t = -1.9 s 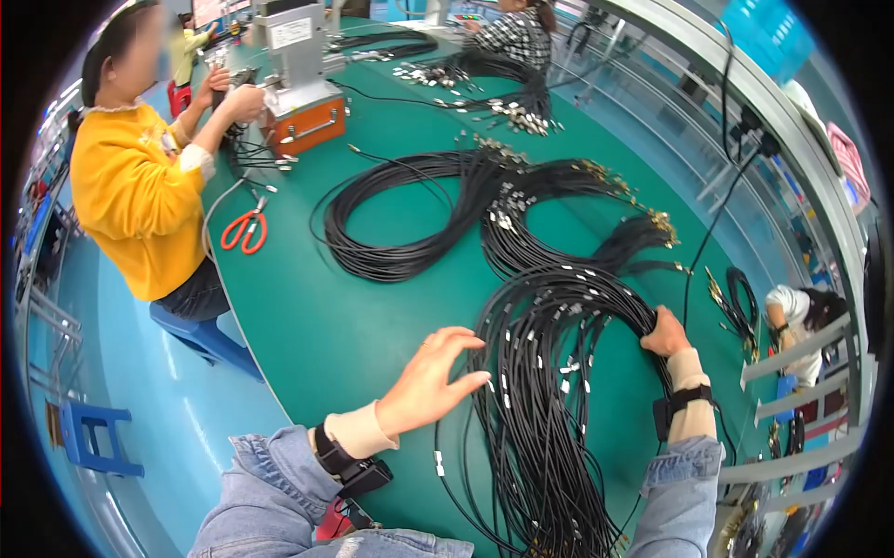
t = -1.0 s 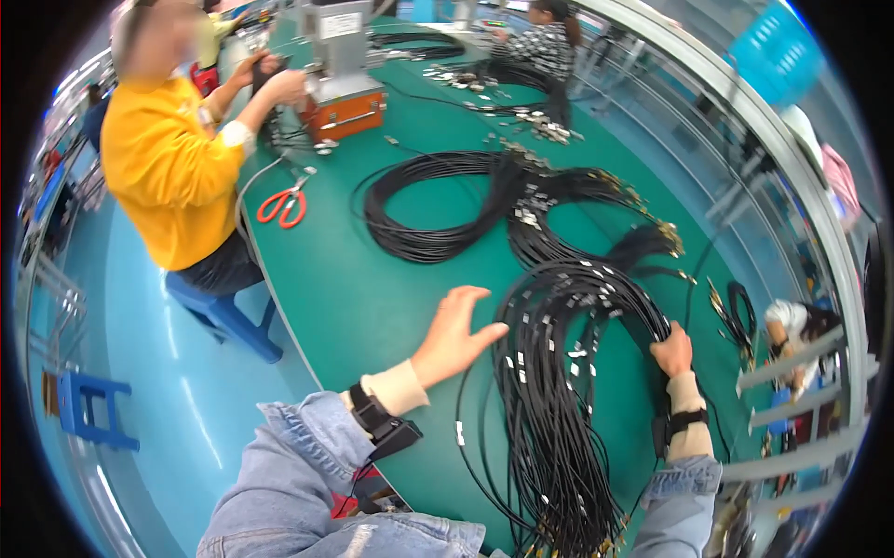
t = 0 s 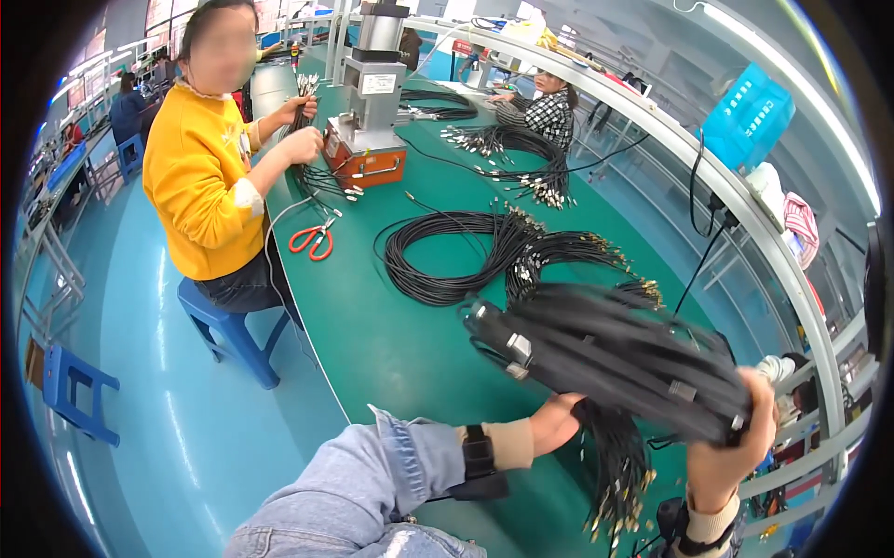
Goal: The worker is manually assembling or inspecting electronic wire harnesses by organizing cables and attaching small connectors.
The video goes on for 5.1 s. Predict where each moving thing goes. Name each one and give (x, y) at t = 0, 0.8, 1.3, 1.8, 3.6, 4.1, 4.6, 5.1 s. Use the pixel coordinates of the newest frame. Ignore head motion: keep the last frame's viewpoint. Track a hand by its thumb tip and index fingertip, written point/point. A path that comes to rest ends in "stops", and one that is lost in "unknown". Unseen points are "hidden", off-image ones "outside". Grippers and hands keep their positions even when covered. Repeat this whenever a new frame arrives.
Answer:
large bundle of black cables with white labels: (559, 349) (505, 381) (507, 388) (496, 397) (514, 360) (506, 369) (518, 359) (532, 370)
left hand: (578, 399)/(585, 394) (568, 397)/(579, 389) (489, 337)/(491, 325) (529, 375)/(532, 336) (522, 427)/(519, 405) (499, 445)/(528, 416) (513, 439)/(534, 410) (513, 447)/(541, 427)
right hand: (707, 404)/(742, 369) (582, 513)/(584, 493) (580, 507)/(592, 487) (556, 488)/(557, 469) (567, 521)/(592, 487) (576, 501)/(600, 468) (605, 483)/(608, 472) (562, 522)/(583, 498)

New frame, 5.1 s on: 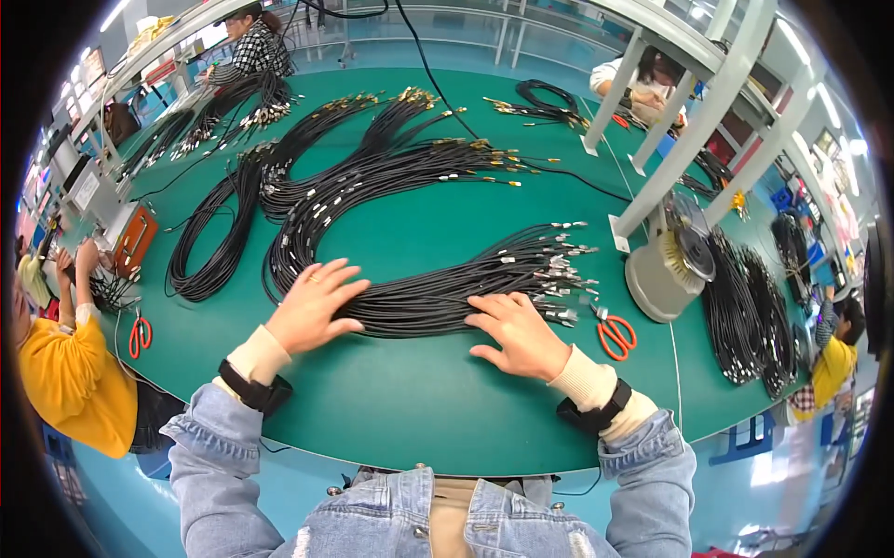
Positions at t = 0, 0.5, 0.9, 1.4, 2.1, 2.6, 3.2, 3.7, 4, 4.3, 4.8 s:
left hand: (357, 322)/(362, 284) (378, 349)/(395, 307) (375, 348)/(385, 293) (358, 332)/(381, 302) (378, 307)/(376, 298) (378, 292)/(373, 291) (402, 301)/(398, 275) (427, 252)/(421, 244) (430, 297)/(440, 272) (410, 340)/(420, 310) (403, 351)/(421, 313)
right hand: (478, 345)/(471, 308) (473, 342)/(471, 292) (481, 347)/(477, 295) (506, 295)/(485, 266) (546, 334)/(542, 316) (525, 302)/(526, 291) (485, 349)/(467, 312) (487, 352)/(480, 319) (479, 319)/(471, 288) (480, 349)/(472, 315) (497, 358)/(489, 321)

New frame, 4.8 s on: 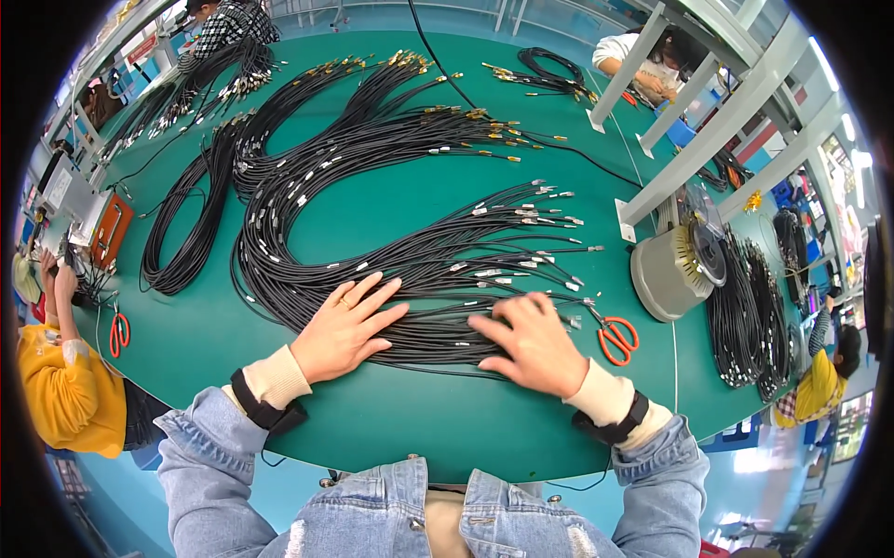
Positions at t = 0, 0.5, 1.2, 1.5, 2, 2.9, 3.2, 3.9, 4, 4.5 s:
black cable with metal connector: hidden hidden (495, 324) (493, 327) (482, 332) (482, 332) (482, 332) (497, 334) (491, 333) (431, 364)
left hand: (389, 351)/(408, 309) (398, 335)/(420, 290) (459, 371)/(466, 353) (499, 390)/(504, 373) (478, 437)/(492, 412) (369, 456)/(391, 429) (381, 431)/(404, 406) (495, 406)/(504, 379) (492, 400)/(501, 373) (567, 381)/(563, 374)
right hand: (490, 360)/(483, 320) (524, 326)/(527, 284) (572, 342)/(578, 332) (567, 352)/(573, 339) (592, 512)/(570, 504) (507, 396)/(510, 393) (530, 433)/(534, 434) (585, 352)/(590, 344) (574, 347)/(581, 339) (586, 385)/(589, 376)

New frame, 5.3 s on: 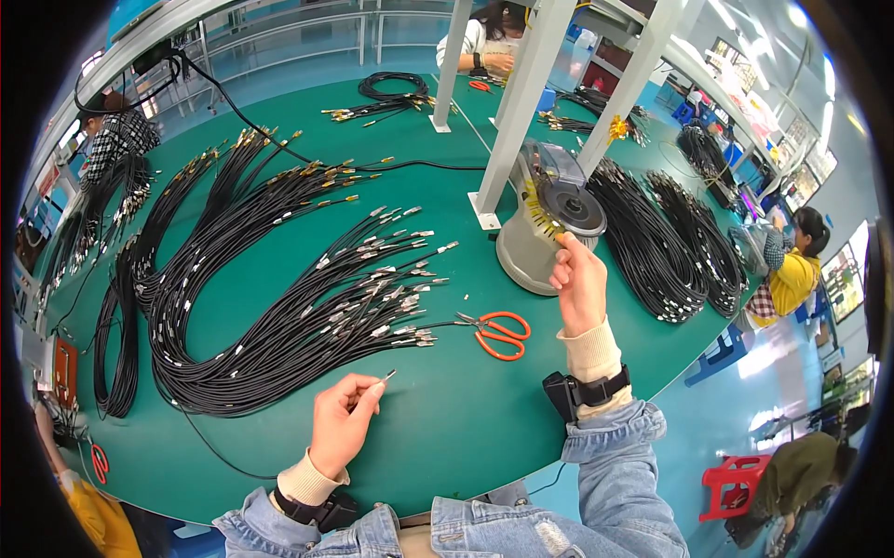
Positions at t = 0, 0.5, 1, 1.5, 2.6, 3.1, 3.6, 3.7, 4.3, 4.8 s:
small piece of yellow tape: (557, 233) (559, 232) (407, 400) (396, 395) (399, 398) (386, 394) (388, 395) (387, 395) (390, 398) (393, 404)
left hand: (380, 388)/(383, 389) (387, 395)/(393, 398) (387, 403)/(384, 391) (385, 408)/(383, 395) (385, 411)/(389, 395) (373, 399)/(376, 383) (383, 401)/(378, 393) (383, 402)/(378, 396) (380, 403)/(380, 409) (382, 408)/(388, 421)
right hand: (569, 238)/(560, 241) (573, 233)/(572, 244) (410, 406)/(415, 408) (398, 402)/(403, 405) (401, 403)/(407, 406) (404, 406)/(400, 401) (394, 406)/(392, 405) stops

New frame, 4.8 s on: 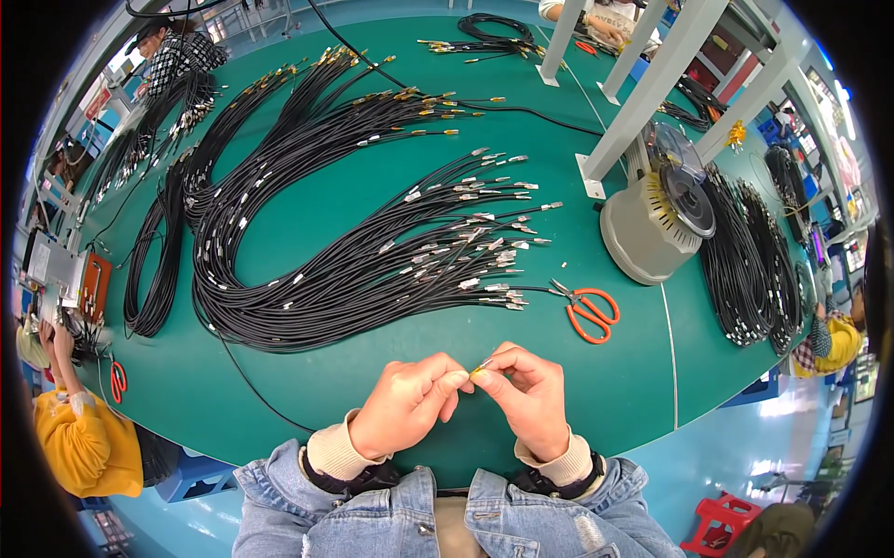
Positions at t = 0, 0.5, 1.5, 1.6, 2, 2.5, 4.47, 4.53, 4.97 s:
black cable with metal connector: (285, 417) (282, 415) (316, 421) stops
black cable with metal connector: hidden hidden hidden hidden (344, 374) (328, 396) (317, 395) stops
small piece of yellow tape: (476, 371) (475, 372) (516, 438) stops
left hand: (463, 374)/(463, 388) (461, 365)/(469, 398) (452, 306)/(451, 292) (452, 302)/(449, 291) (451, 354)/(439, 348) (473, 358)/(472, 354) (464, 367)/(460, 362) stops
right hand: (476, 375)/(477, 374) (486, 365)/(478, 362) (540, 376)/(534, 364) (537, 371)/(530, 358) (535, 328)/(520, 324) (537, 322)/(519, 320) (482, 367)/(482, 372) stops

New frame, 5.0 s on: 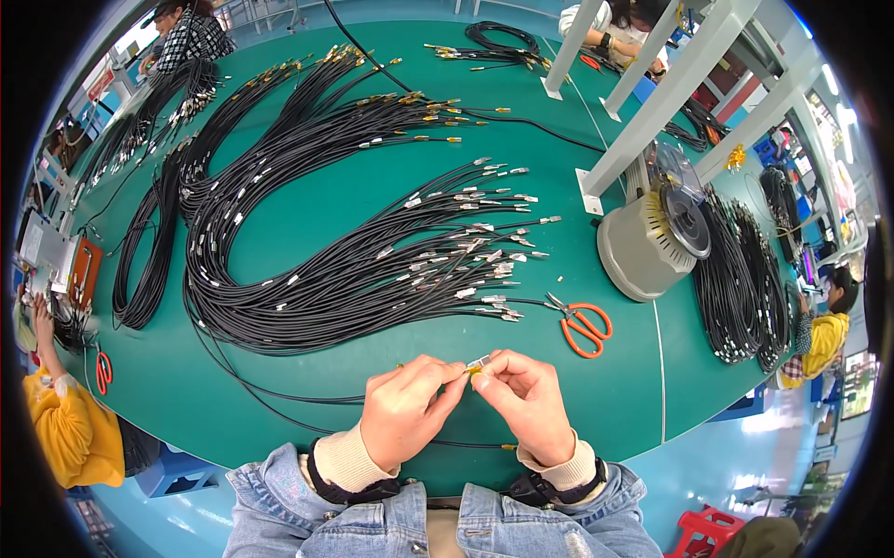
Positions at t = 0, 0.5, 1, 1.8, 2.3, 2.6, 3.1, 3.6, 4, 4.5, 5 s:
black cable with metal connector: (307, 399) (308, 400) (308, 400) (308, 405) (307, 406) (307, 408) (301, 407) (304, 406) (314, 406) (374, 427) (374, 427)
black cable with metal connector: hidden hidden hidden hidden hidden hidden hidden hidden hidden (398, 322) (395, 358)
small piece of yellow tape: (475, 371) (475, 371) (473, 375) (470, 371) (468, 372) (471, 375) (466, 382) (476, 384) (486, 417) (473, 476) (473, 476)
left hand: (459, 377)/(456, 372) (459, 381)/(457, 374) (451, 378)/(468, 362) (454, 371)/(453, 367) (457, 377)/(450, 375) (456, 377)/(454, 382) (452, 375)/(458, 409) (470, 390)/(469, 392) (447, 366)/(443, 348) (393, 323)/(383, 315) (395, 362)/(384, 356)
right hand: (474, 381)/(476, 385) (475, 380)/(478, 386) (476, 380)/(471, 377) (471, 382)/(469, 380) (472, 382)/(471, 380) (472, 384)/(474, 380) (478, 371)/(475, 372) (481, 385)/(472, 377) (503, 411)/(497, 399) (505, 397)/(498, 389) (532, 347)/(520, 332)

